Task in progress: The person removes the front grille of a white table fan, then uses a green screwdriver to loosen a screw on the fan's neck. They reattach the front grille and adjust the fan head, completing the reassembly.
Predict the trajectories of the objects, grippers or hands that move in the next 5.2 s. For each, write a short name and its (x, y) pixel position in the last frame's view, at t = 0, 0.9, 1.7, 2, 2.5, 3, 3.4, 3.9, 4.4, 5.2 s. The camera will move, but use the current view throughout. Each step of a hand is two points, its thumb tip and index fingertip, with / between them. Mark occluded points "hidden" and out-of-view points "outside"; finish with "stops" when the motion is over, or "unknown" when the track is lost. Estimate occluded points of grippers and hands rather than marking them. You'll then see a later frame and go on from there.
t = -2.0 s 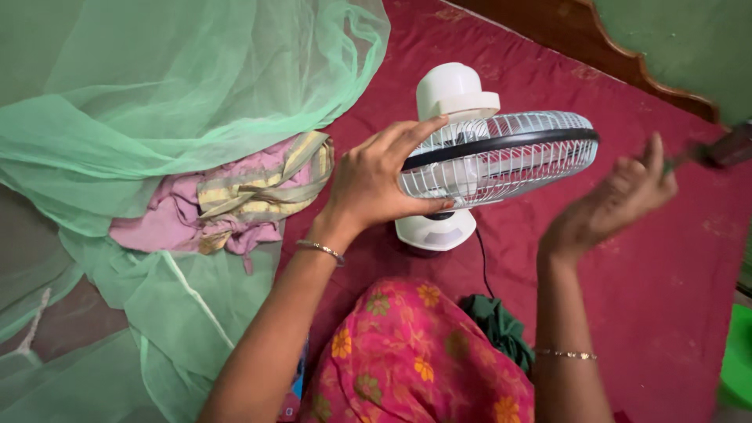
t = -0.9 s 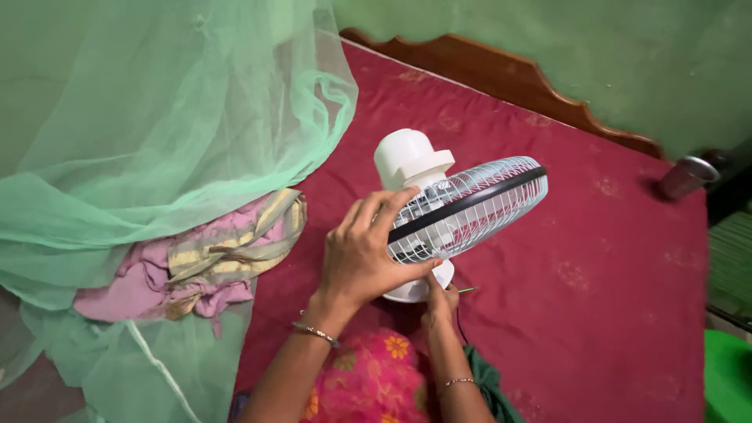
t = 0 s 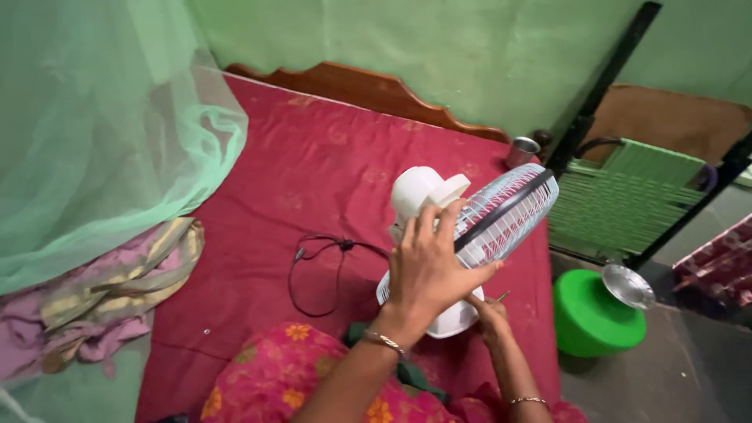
white table fan: (464, 229) (483, 235) (494, 252) (497, 252) (504, 252) (507, 253) (498, 251) (502, 257) (513, 264) (502, 239)
green screwdriver: (499, 298) (488, 326) hidden hidden hidden hidden hidden hidden hidden hidden
left hand: (493, 266)/(459, 200) (527, 261)/(481, 199) (460, 233)/(438, 187) (466, 255)/(481, 186) (487, 240)/(490, 193) (497, 241)/(492, 194) (477, 242)/(485, 181) (477, 249)/(491, 192) (487, 253)/(494, 195) (472, 239)/(455, 186)
right hand: (462, 291)/(463, 301) (530, 270)/(539, 245) (551, 289)/(579, 252) (559, 288)/(583, 256) (574, 278)/(606, 267) (550, 265)/(607, 255) (562, 268)/(611, 255) (583, 275)/(617, 258) (607, 288)/(625, 279) (589, 228)/(610, 209)

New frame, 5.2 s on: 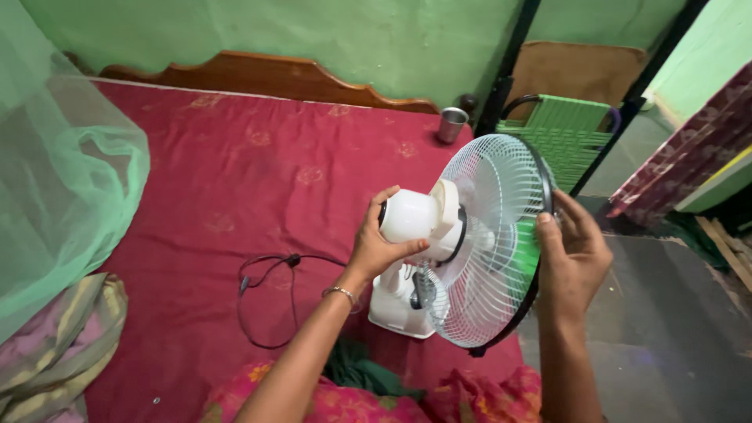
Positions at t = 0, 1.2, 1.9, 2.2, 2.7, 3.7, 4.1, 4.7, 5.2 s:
white table fan: (458, 241) (431, 233) (433, 233) (433, 234) (439, 236) (446, 243) (444, 236) (440, 223) (445, 212)
left hand: (427, 245)/(395, 189) (388, 234)/(362, 194) (387, 234)/(361, 194) (386, 233)/(359, 194) (384, 233)/(357, 195) (383, 230)/(354, 192) (383, 225)/(355, 190) (383, 218)/(352, 182) (402, 262)/(388, 239)
right hand: (543, 218)/(558, 193) (467, 181)/(488, 145) (467, 184)/(489, 150) (466, 190)/(492, 149) (488, 251)/(511, 175) (482, 269)/(528, 227) (446, 287)/(524, 238) (448, 277)/(529, 225) (454, 270)/(546, 215)

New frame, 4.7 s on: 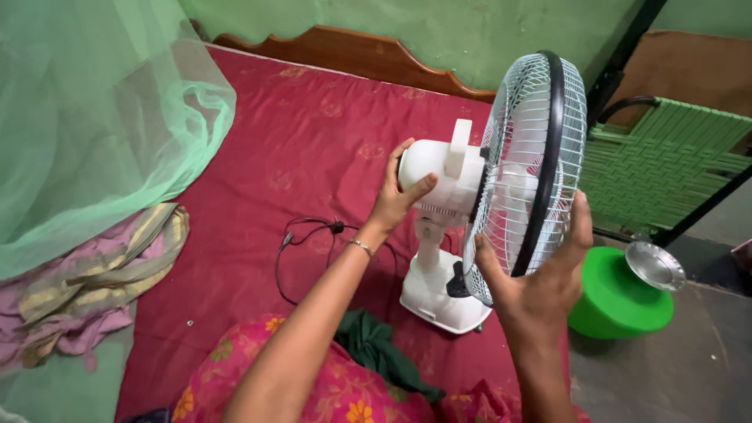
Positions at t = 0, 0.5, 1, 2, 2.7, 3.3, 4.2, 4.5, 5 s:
white table fan: (489, 190) (501, 187) (488, 198) (493, 214) (487, 213) (473, 212) (465, 208) stops
left hand: (432, 180)/(411, 141) (448, 239)/(439, 214) (443, 251)/(428, 235) (422, 242)/(387, 192) (451, 225)/(424, 173) (429, 250)/(401, 179) (419, 252)/(384, 189) stops
right hand: (479, 241)/(586, 195) (489, 239)/(614, 192) (515, 249)/(618, 193) (552, 251)/(631, 205) (541, 251)/(619, 200) (526, 255)/(608, 197) (516, 261)/(599, 189) (515, 261)/(601, 188) (494, 250)/(569, 183)

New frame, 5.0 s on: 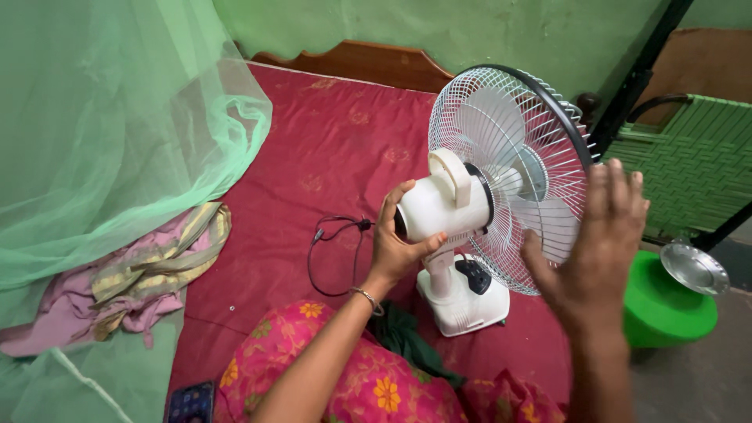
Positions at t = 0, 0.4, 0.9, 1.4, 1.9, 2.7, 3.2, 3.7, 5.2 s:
white table fan: (488, 200) (493, 198) (492, 201) (493, 203) (492, 202) (484, 202) (471, 198) (465, 199) (489, 199)
left hand: (446, 238)/(411, 184) (444, 238)/(414, 186) (449, 244)/(414, 187) (450, 244)/(417, 187) (448, 243)/(413, 187) (445, 243)/(409, 188) (435, 246)/(397, 192) (432, 250)/(394, 194) (151, 387)/outside
right hand: (519, 235)/(587, 167) (398, 283)/(393, 235) (566, 219)/(657, 172) (532, 237)/(629, 170) (528, 251)/(629, 167) (523, 230)/(614, 177) (509, 235)/(601, 175) (503, 245)/(581, 173) (530, 231)/(624, 174)

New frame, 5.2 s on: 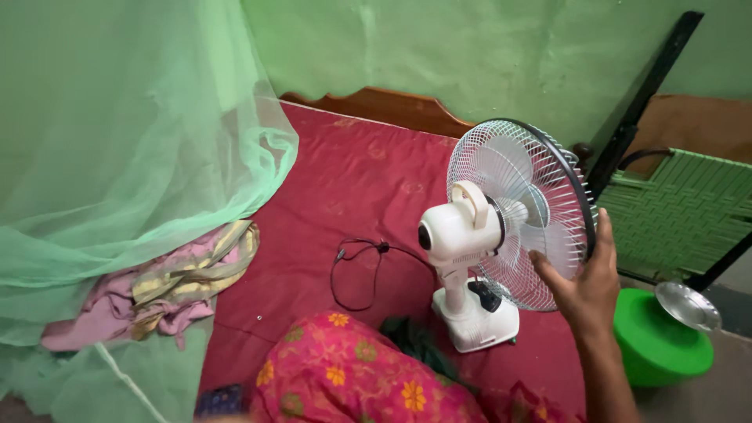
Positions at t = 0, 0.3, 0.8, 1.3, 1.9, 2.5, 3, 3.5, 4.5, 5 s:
white table fan: (496, 230) (495, 231) (483, 236) (481, 244) (485, 232) (488, 226) (496, 228) (512, 228) stops
left hand: (302, 316)/(198, 301) (156, 376)/outside unknown
right hand: (532, 258)/(607, 212) (529, 252)/(603, 203) (516, 259)/(589, 211) (517, 270)/(588, 223) (519, 260)/(590, 211) (522, 256)/(593, 204) (532, 260)/(601, 210) (547, 261)/(619, 220) (543, 264)/(615, 224) (648, 280)/(630, 250)

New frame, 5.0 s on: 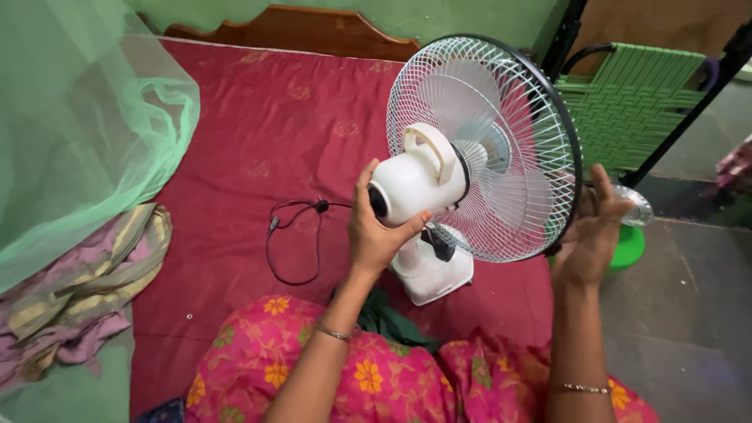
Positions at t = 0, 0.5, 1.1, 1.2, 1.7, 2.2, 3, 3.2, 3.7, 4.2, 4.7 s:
white table fan: (461, 170) (463, 171) (452, 171) (453, 171) (455, 170) (446, 180) (441, 166) (447, 166) (447, 162) (465, 167) (464, 164)
left hand: (427, 216)/(372, 163) (432, 213)/(375, 162) (427, 220)/(365, 175) (428, 221)/(366, 175) (431, 224)/(366, 178) (427, 246)/(354, 203) (441, 225)/(366, 194) (449, 226)/(373, 192) (448, 225)/(385, 186) (433, 257)/(410, 217) (425, 254)/(429, 224)
right hand: (616, 210)/(592, 174) (564, 264)/(554, 245) (474, 238)/(519, 232) (465, 239)/(508, 231) (388, 262)/(418, 230) (386, 260)/(389, 241) (447, 255)/(436, 242) (494, 210)/(493, 194) (423, 171)/(467, 132) (471, 141)/(478, 123) (483, 148)/(485, 122)

